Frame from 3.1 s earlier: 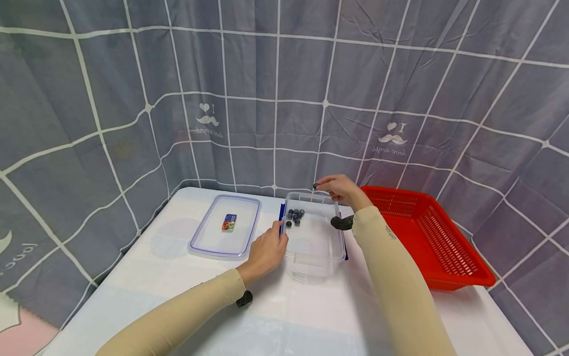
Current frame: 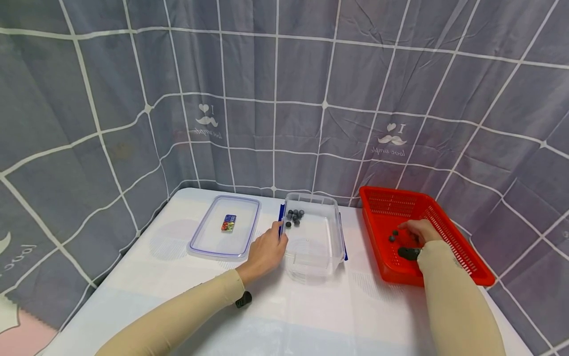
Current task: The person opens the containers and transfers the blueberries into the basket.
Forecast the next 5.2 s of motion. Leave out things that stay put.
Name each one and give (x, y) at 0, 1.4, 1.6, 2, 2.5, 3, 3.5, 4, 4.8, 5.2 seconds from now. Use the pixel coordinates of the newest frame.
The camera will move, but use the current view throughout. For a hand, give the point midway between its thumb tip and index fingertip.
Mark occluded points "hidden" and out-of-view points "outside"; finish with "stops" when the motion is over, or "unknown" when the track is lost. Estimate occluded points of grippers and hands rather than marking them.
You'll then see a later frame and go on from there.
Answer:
right hand: (402, 230) (352, 193) (346, 192) (327, 192) (308, 198) (297, 206) (297, 214) (296, 218) (296, 223) (297, 225)

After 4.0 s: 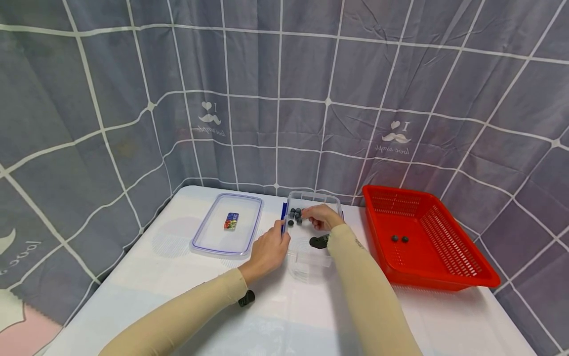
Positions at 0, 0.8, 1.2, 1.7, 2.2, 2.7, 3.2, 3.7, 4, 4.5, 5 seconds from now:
blueberry: (300, 222) (300, 222) (300, 222) (300, 223) (299, 223) (298, 224) (301, 211) (307, 201) (313, 194) (333, 186) (355, 188)
right hand: (298, 216) (298, 221) (300, 223) (300, 223) (299, 223) (300, 221) (300, 210) (306, 201) (312, 194) (333, 188) (356, 189)

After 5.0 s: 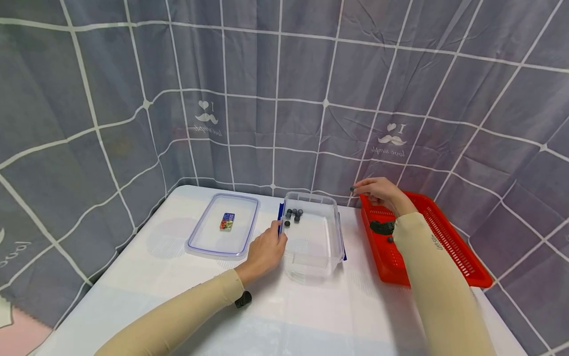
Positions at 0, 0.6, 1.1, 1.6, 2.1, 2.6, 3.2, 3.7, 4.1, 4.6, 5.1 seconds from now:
blueberry: (352, 189) (376, 199) (391, 217) (397, 231) (401, 238) (398, 259) hidden hidden hidden hidden hidden
right hand: (352, 190) (375, 200) (389, 218) (403, 234) (405, 241) (391, 226) (357, 199) (331, 196) (314, 197) (299, 203) (290, 210)

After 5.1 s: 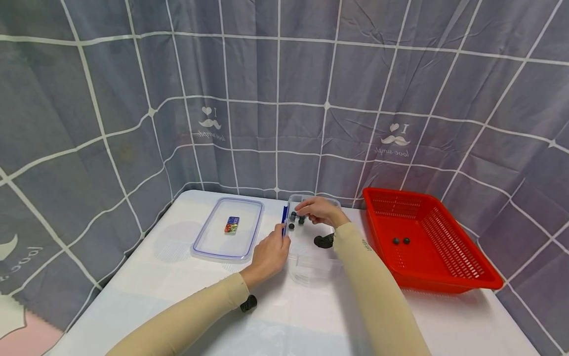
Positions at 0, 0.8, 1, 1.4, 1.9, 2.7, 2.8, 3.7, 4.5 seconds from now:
blueberry: (292, 226) (292, 226) (292, 226) (292, 226) (291, 227) (290, 227) (290, 226) (294, 210) (308, 194)
right hand: (294, 212) (288, 221) (289, 223) (289, 225) (288, 226) (289, 226) (289, 226) (292, 210) (306, 194)

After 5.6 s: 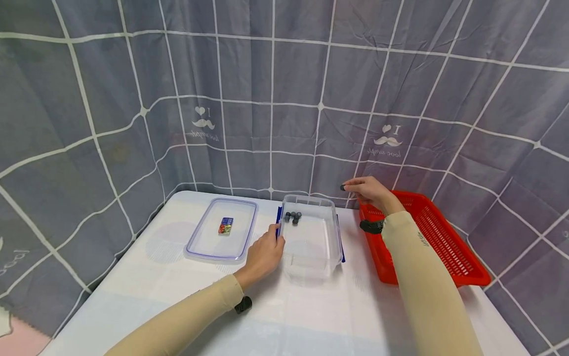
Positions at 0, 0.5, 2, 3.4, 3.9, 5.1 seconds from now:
blueberry: (342, 187) (362, 192) (395, 230) hidden hidden (405, 253)
right hand: (341, 188) (361, 194) (401, 232) (359, 196) (325, 193) (295, 213)

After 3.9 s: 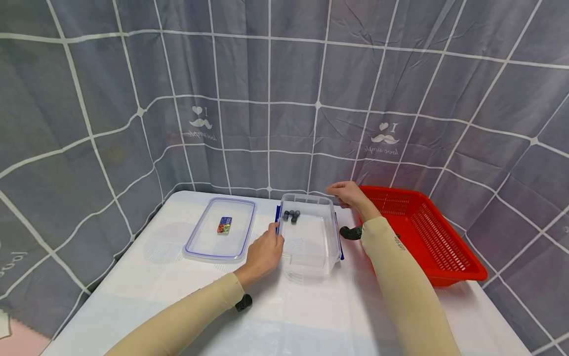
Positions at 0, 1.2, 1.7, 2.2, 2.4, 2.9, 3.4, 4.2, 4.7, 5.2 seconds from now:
blueberry: (293, 222) (293, 222) (293, 222) (293, 222) (293, 222) (293, 222) (294, 221) (295, 221) (295, 216) (297, 206)
right hand: (324, 191) (294, 212) (296, 217) (297, 220) (297, 221) (297, 221) (296, 221) (297, 221) (296, 218) (295, 207)

